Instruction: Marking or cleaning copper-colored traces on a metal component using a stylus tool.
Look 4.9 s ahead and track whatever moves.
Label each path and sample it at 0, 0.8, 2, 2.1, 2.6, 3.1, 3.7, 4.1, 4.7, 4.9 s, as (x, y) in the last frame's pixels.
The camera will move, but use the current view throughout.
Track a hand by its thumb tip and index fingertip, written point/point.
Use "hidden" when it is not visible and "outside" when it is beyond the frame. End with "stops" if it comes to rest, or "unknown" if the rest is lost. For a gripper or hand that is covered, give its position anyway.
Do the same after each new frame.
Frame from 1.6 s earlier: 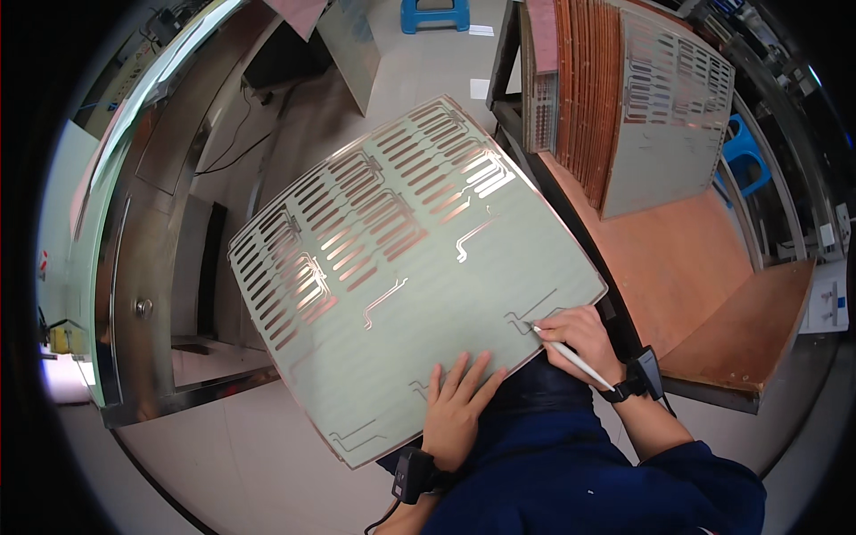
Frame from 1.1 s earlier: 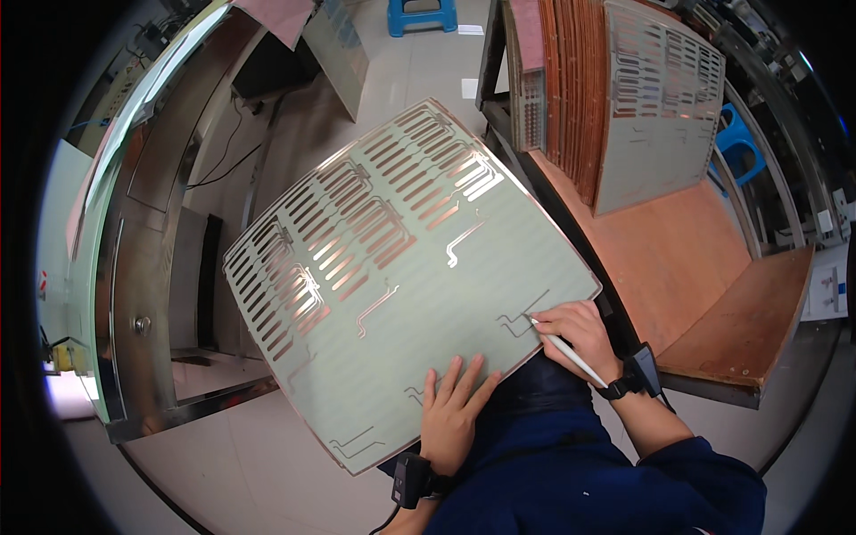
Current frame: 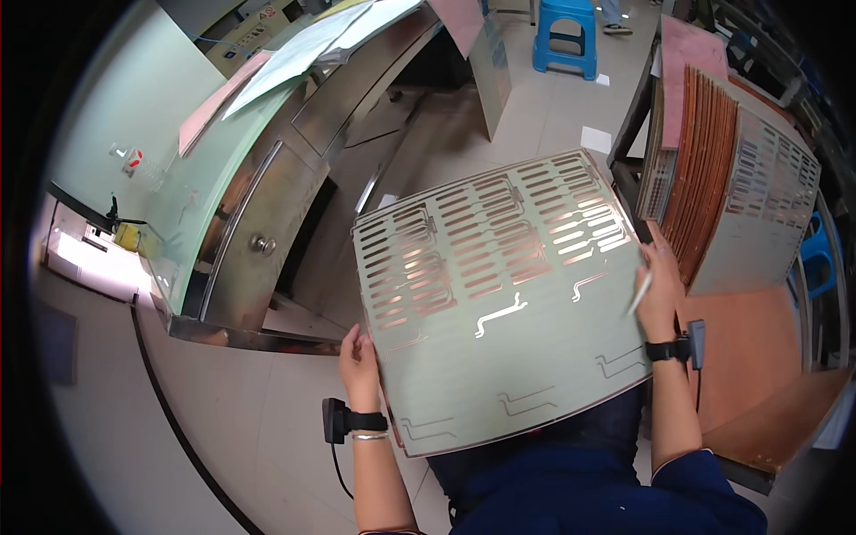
pale green panel with copper traces: (499, 302) (506, 302) (523, 283) (524, 267) (567, 268) (547, 277) (508, 306) stops
white stylus tool: (641, 292) (655, 259) (721, 252) (744, 254) hidden hidden (712, 319) (613, 394) (599, 397) (598, 392)
left hand: (366, 341)/(361, 327) (355, 336)/(358, 336) (344, 334)/(355, 338) (330, 334)/(335, 337) (328, 326)/(323, 293) (379, 353)/(384, 324) (368, 344)/(371, 326) (451, 387)/(446, 354) (531, 425)/(554, 406) (537, 427)/(553, 404)
right hand: (641, 269)/(642, 250) (651, 241)/(652, 229) (702, 225)/(690, 218) (726, 220)/(713, 212) (772, 246)/(759, 215) (702, 252)/(684, 234) (699, 293)/(691, 274) (589, 386)/(584, 377) (586, 388)/(574, 378) (585, 384)/(573, 375)

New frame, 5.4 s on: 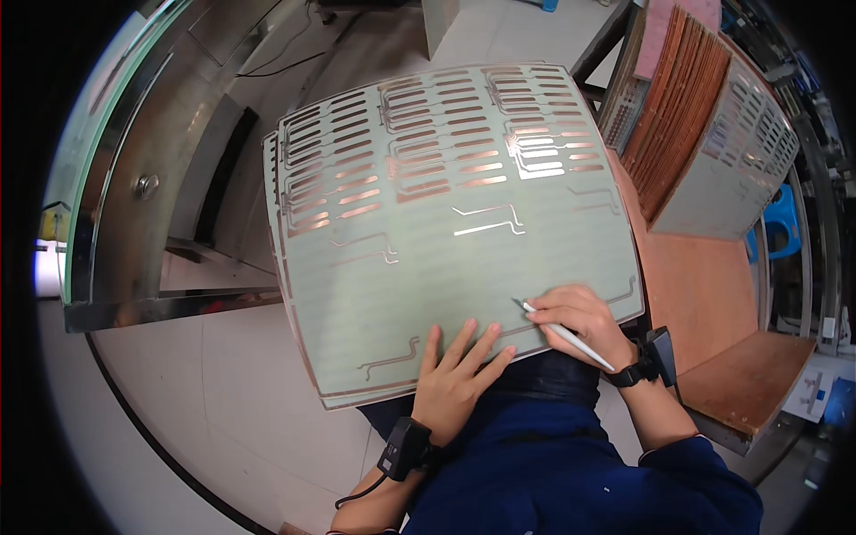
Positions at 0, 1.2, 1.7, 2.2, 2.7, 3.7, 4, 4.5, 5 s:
pale green panel with copper traces: (453, 225) (452, 226) (457, 221) (456, 220) (457, 221) (458, 226) (447, 219) (436, 215) (429, 211)
white stylus tool: (566, 334) (550, 324) (582, 335) (587, 324) (576, 377) (572, 357) (496, 350) (489, 338) (482, 323)
left hand: (495, 374)/(511, 349) (486, 370)/(512, 348) (475, 368)/(510, 349) (482, 369)/(506, 347) (471, 367)/(509, 348) (475, 372)/(506, 347) (456, 379)/(463, 351) (465, 380)/(463, 353) (467, 376)/(463, 355)
right hand: (547, 324)/(536, 316) (529, 315)/(519, 307) (564, 312)/(560, 302) (571, 311)/(565, 298) (557, 365)/(554, 355) (551, 348)/(546, 337) (474, 344)/(455, 334) (467, 336)/(453, 330) (463, 325)/(444, 322)

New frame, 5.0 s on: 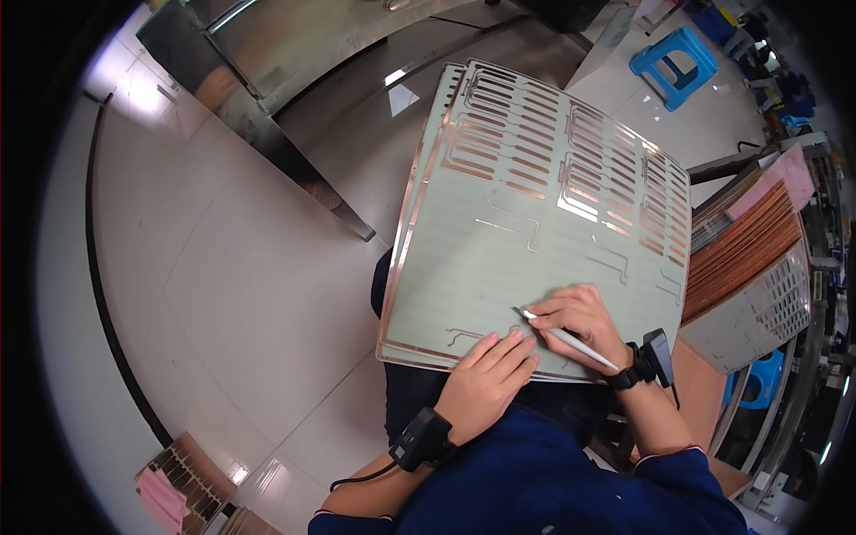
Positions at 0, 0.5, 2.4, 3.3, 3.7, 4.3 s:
white stylus tool: (568, 340) (571, 334) (560, 286) (524, 328) (519, 321) (513, 315)
right hand: (545, 334)/(539, 324) (543, 328)/(538, 319) (517, 303)/(517, 290) (490, 316)/(496, 310) (485, 310)/(493, 307) (477, 305)/(484, 298)

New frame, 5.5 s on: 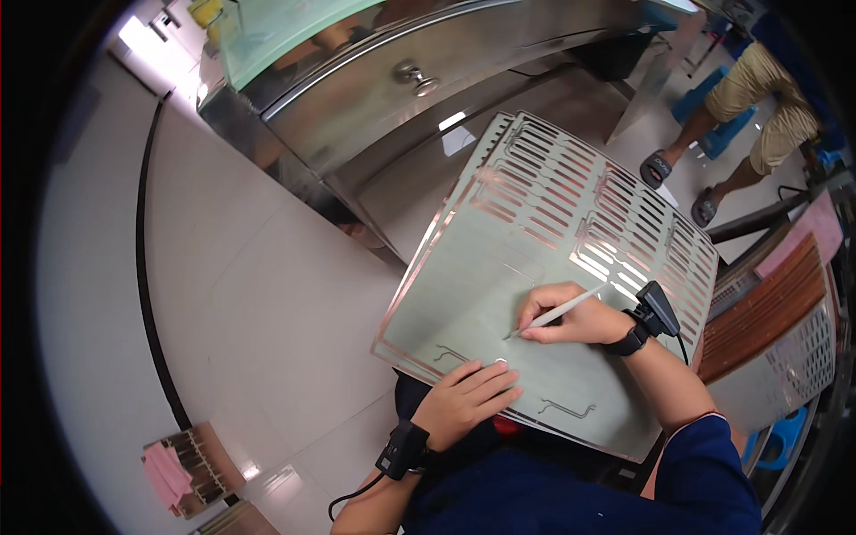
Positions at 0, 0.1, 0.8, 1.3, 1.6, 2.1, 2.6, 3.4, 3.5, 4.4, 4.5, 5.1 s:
pale green panel with copper traces: (559, 278) (559, 276) (565, 273) (591, 265) (594, 276) (566, 270) (561, 271) (556, 270) stops
white stylus tool: (556, 312) (556, 315) (559, 302) (546, 296) (545, 294) (555, 285) (544, 292) (602, 279) (611, 276) (570, 324) stops
left hand: (492, 403)/(516, 389) (494, 406)/(518, 392) (500, 400)/(525, 385) (497, 397)/(519, 382) (497, 394)/(519, 380) (526, 376)/(539, 352) (522, 386)/(539, 363) (485, 313)/(466, 271) (563, 409)/(570, 369) (525, 394)/(536, 374) stops
right hand: (529, 336)/(529, 329) (529, 342)/(529, 336) (530, 331)/(533, 324) (519, 321)/(519, 314) (518, 318)/(518, 312) (522, 310)/(523, 304) (513, 317)/(518, 310) (561, 300)/(563, 296) (573, 280)/(579, 277) (529, 341)/(536, 335) stops

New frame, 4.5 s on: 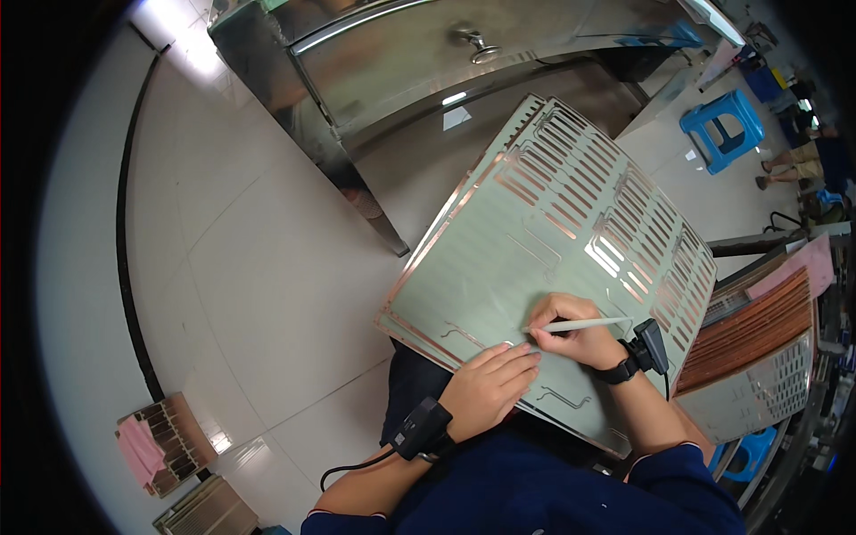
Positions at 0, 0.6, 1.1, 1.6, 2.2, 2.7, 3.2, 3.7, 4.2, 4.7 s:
pale green panel with copper traces: (563, 267) (565, 271) (565, 269) (564, 269) (562, 267) (560, 269) (560, 273) (554, 272) (595, 275) (601, 293)
white stylus tool: (576, 324) (577, 324) (581, 322) (597, 295) (559, 294) (561, 295) (556, 295) (534, 286) (457, 381) (705, 352)
left hand: (523, 389)/(537, 370) (523, 388)/(536, 370) (524, 389)/(537, 370) (472, 301)/(471, 262) (424, 271)/(413, 245) (426, 271)/(415, 247) (429, 270)/(417, 246) (429, 268)/(418, 244) (401, 260)/(411, 257) (391, 253)/(397, 248)
right hand: (533, 331)/(541, 326) (536, 335)/(541, 330) (539, 331)/(546, 327) (555, 296)/(561, 294) (514, 297)/(519, 292) (519, 301)/(525, 294) (513, 304)/(518, 299) (494, 285)/(498, 280) (446, 362)/(437, 341) (703, 322)/(699, 311)

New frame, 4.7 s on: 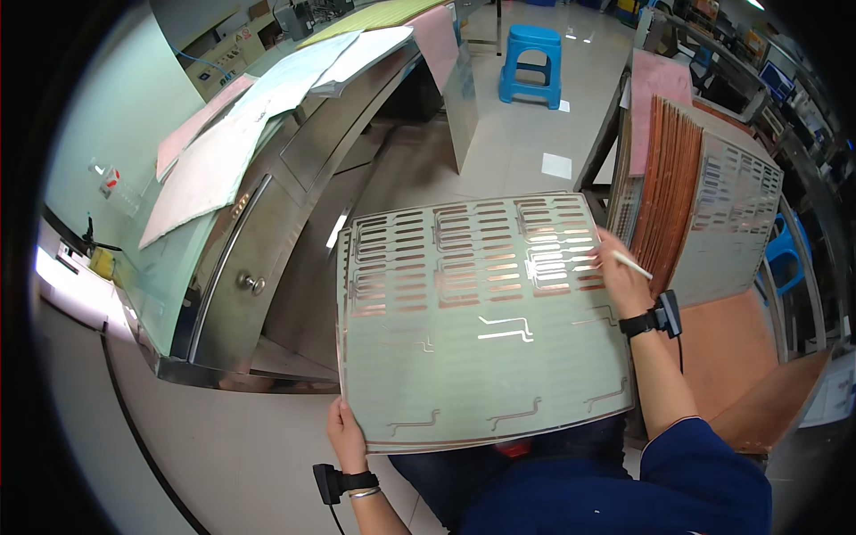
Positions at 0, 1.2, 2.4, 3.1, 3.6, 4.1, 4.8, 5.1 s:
pale green panel with copper traces: (487, 318) (471, 319) (491, 333) (509, 319) (516, 313) (529, 251) (513, 354) (515, 355)
white stylus tool: (629, 263) (546, 295) (650, 309) (666, 317) (690, 326) (725, 292) (656, 306) (483, 310)
left hand: (342, 403)/(347, 396) (344, 410)/(354, 408) (359, 383)/(365, 388) (347, 366)/(337, 351) (334, 349)/(340, 339) (297, 340)/(302, 310) (379, 377)/(380, 368) (389, 382)/(386, 374)
right hand: (601, 248)/(593, 241) (522, 293)/(519, 283) (634, 296)/(631, 301) (648, 294)/(643, 299) (671, 298)/(663, 304) (714, 259)/(704, 256) (638, 287)/(633, 272) (462, 311)/(449, 301)

